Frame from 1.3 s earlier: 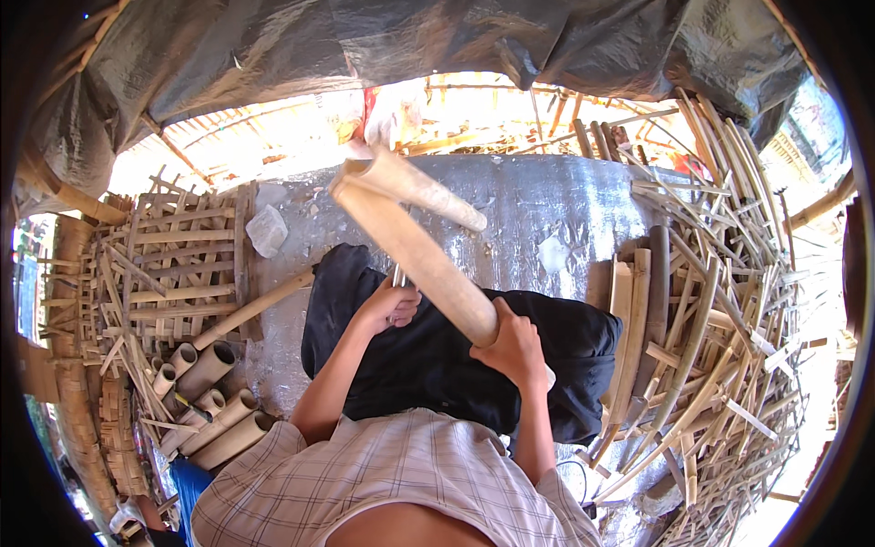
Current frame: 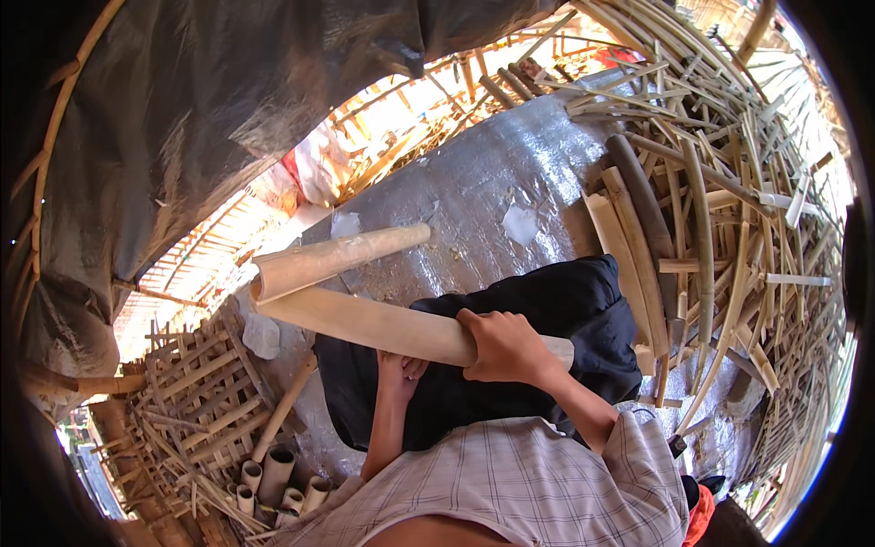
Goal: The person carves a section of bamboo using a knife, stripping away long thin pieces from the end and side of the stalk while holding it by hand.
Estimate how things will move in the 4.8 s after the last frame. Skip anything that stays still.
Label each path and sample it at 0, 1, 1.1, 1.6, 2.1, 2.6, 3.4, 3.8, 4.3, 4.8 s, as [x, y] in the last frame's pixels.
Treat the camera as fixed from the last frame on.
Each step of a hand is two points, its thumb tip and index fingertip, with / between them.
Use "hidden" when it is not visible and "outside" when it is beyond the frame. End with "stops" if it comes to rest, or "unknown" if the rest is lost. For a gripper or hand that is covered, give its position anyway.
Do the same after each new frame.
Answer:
thick bamboo tube: [407, 332] [375, 363] [377, 364] [363, 361] [404, 299] [388, 303] [373, 310] [385, 268] [372, 232] [366, 176]
split bamboo section: [342, 254] [341, 260] [343, 262] [337, 269] [425, 210] [387, 213] [331, 222] [346, 194] [383, 175] [374, 223]
metal knife: [350, 290] [355, 314] [355, 315] [356, 321] [410, 254] [389, 258] [352, 326] [365, 306] [378, 292] [380, 286]
left hand: [404, 332]/[406, 343] [369, 346]/[373, 365] [370, 347]/[375, 366] [376, 353]/[388, 358] [420, 319]/[416, 309] [407, 326]/[402, 310] [373, 329]/[368, 331] [390, 321]/[382, 321] [405, 317]/[393, 315] [406, 310]/[395, 308]
right hand: [471, 368]/[465, 325] [432, 391]/[427, 354] [432, 391]/[428, 355] [442, 406]/[438, 365] [451, 383]/[461, 344] [437, 381]/[448, 341] [428, 383]/[433, 343] [462, 342]/[464, 288] [463, 316]/[458, 256] [451, 290]/[446, 225]

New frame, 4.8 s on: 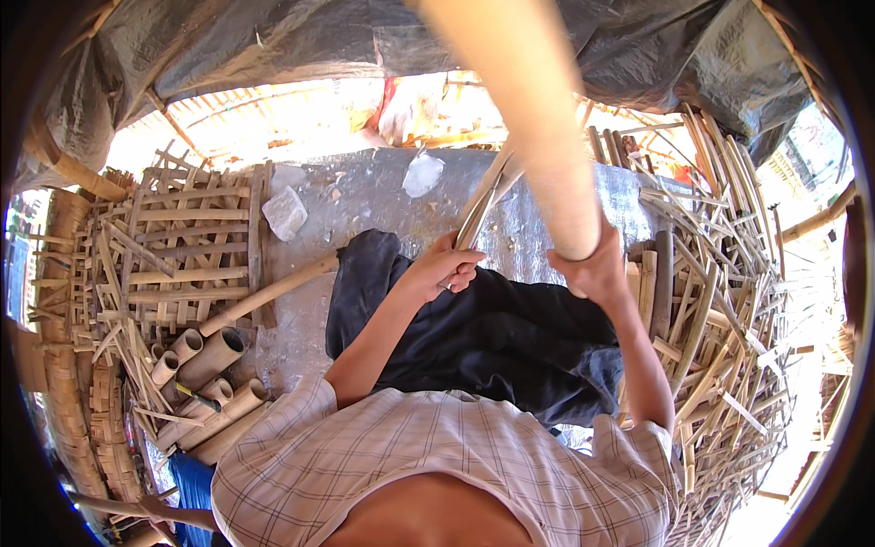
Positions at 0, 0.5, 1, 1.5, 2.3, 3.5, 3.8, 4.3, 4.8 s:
thick bamboo tube: [544, 137] [584, 129] [775, 289] [712, 277] [642, 128] [482, 209] [480, 209] [485, 162] [464, 181]
split bamboo section: [503, 174] [514, 156] [515, 143] [523, 150] [491, 149] [493, 144] [485, 142] [464, 198] [488, 122]
metal knife: [473, 226] [468, 220] [473, 210] [479, 215] [458, 217] [447, 233] [447, 237] [444, 229] [450, 236]
left hand: [484, 256]/[472, 251] [479, 251]/[469, 242] [483, 243]/[473, 240] [489, 242]/[478, 237] [471, 239]/[462, 242] [462, 255]/[447, 263] [461, 257]/[448, 265] [462, 256]/[452, 262] [463, 263]/[450, 265]
right hand: [555, 256]/[573, 208] [594, 252]/[610, 196] [738, 289]/[787, 227] [633, 280]/[665, 230] [607, 248]/[630, 211] [536, 280]/[548, 244] [530, 286]/[539, 253] [528, 264]/[542, 228] [533, 278]/[542, 234]

